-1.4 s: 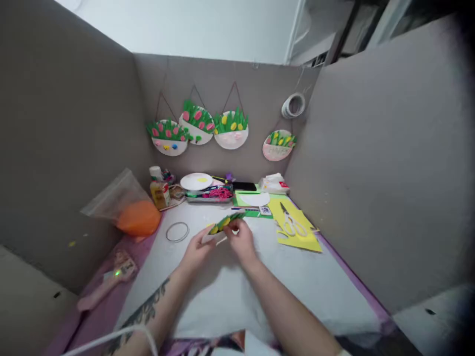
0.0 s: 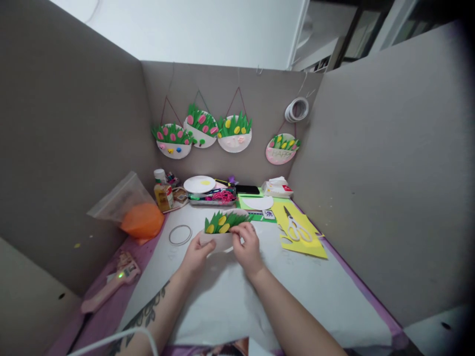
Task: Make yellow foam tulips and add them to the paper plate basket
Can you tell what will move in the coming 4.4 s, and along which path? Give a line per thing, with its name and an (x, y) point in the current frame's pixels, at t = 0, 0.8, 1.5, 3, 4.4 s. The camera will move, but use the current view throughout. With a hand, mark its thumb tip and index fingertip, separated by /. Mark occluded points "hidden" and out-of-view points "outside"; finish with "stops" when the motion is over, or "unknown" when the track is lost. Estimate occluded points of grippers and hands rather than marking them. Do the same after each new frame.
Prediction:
paper plate basket with green grass and yellow tulips: (223, 231) (216, 228) (271, 203) (254, 220) (254, 220)
left hand: (217, 241)/(215, 231) (208, 233)/(206, 224) (204, 233)/(205, 227) (188, 238)/(188, 238) (194, 241)/(196, 242)
right hand: (238, 234)/(230, 233) (242, 223)/(241, 224) (293, 210)/(290, 211) (229, 231)/(226, 229) (227, 236)/(225, 232)

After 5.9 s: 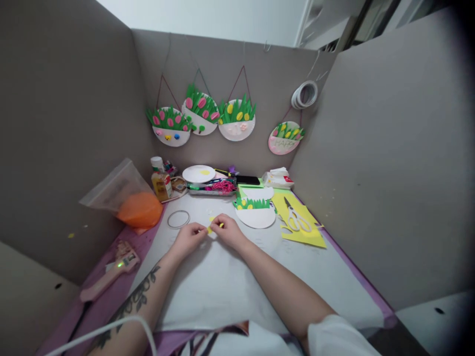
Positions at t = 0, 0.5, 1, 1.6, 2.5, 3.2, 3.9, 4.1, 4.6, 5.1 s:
left hand: (207, 231)/(208, 234) (200, 233)/(201, 231) (196, 233)/(200, 232) (207, 229)/(209, 227) (214, 236)/(215, 232) (213, 231)/(215, 232) stops

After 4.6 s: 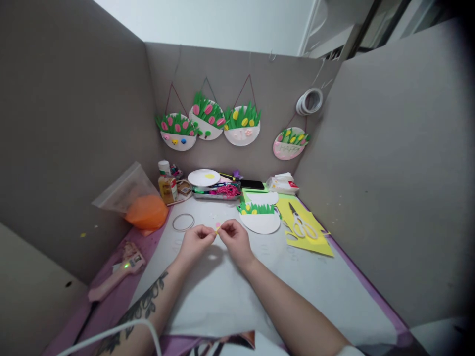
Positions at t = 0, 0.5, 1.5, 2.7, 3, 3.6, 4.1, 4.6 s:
larger yellow foam scrap: (217, 231) (219, 232) (218, 234) (213, 233) (210, 239) (224, 229) stops
left hand: (216, 234)/(212, 237) (214, 233)/(205, 235) (218, 236)/(215, 242) (212, 234)/(213, 240) (202, 234)/(205, 230) (202, 244)/(207, 233) stops
right hand: (221, 230)/(223, 229) (224, 226)/(226, 225) (221, 228)/(223, 234) (220, 227)/(221, 231) (216, 232)/(214, 236) (211, 235)/(210, 238) stops

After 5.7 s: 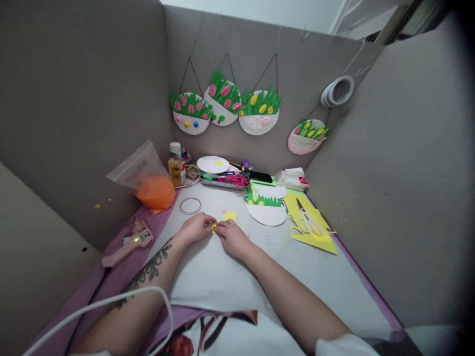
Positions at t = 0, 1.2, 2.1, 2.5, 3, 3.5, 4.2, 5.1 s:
left hand: (212, 228)/(216, 223) (212, 228)/(215, 224) (210, 227)/(215, 225) (209, 228)/(215, 225) (214, 219)/(217, 215) (221, 219)/(220, 219) stops
right hand: (220, 233)/(211, 233) (220, 234)/(211, 231) (237, 216)/(235, 216) (242, 214)/(243, 215) (235, 219)/(236, 217) (229, 222)/(221, 217) (229, 217)/(227, 214) (229, 218)/(227, 216)

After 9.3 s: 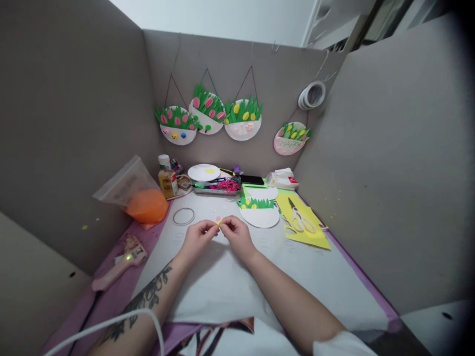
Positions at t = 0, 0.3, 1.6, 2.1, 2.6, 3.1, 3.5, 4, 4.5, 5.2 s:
tiny yellow foam sliver: hidden hidden hidden hidden (213, 226) (213, 225) (212, 223) (215, 226) (216, 222) (207, 217)
left hand: (218, 227)/(218, 231) (217, 228)/(217, 231) (217, 229)/(217, 234) (216, 226)/(216, 232) (213, 227)/(212, 231) (215, 226)/(214, 229) (212, 225)/(212, 229) (211, 225)/(211, 231) (215, 223)/(214, 228) (206, 216)/(204, 220)
right hand: (222, 225)/(221, 228) (220, 226)/(218, 227) (221, 221)/(223, 226) (222, 221)/(222, 225) (226, 219)/(229, 225) (226, 220)/(227, 225) (227, 218)/(226, 222) (221, 224)/(220, 226) (221, 223)/(221, 227) (301, 219)/(308, 221)

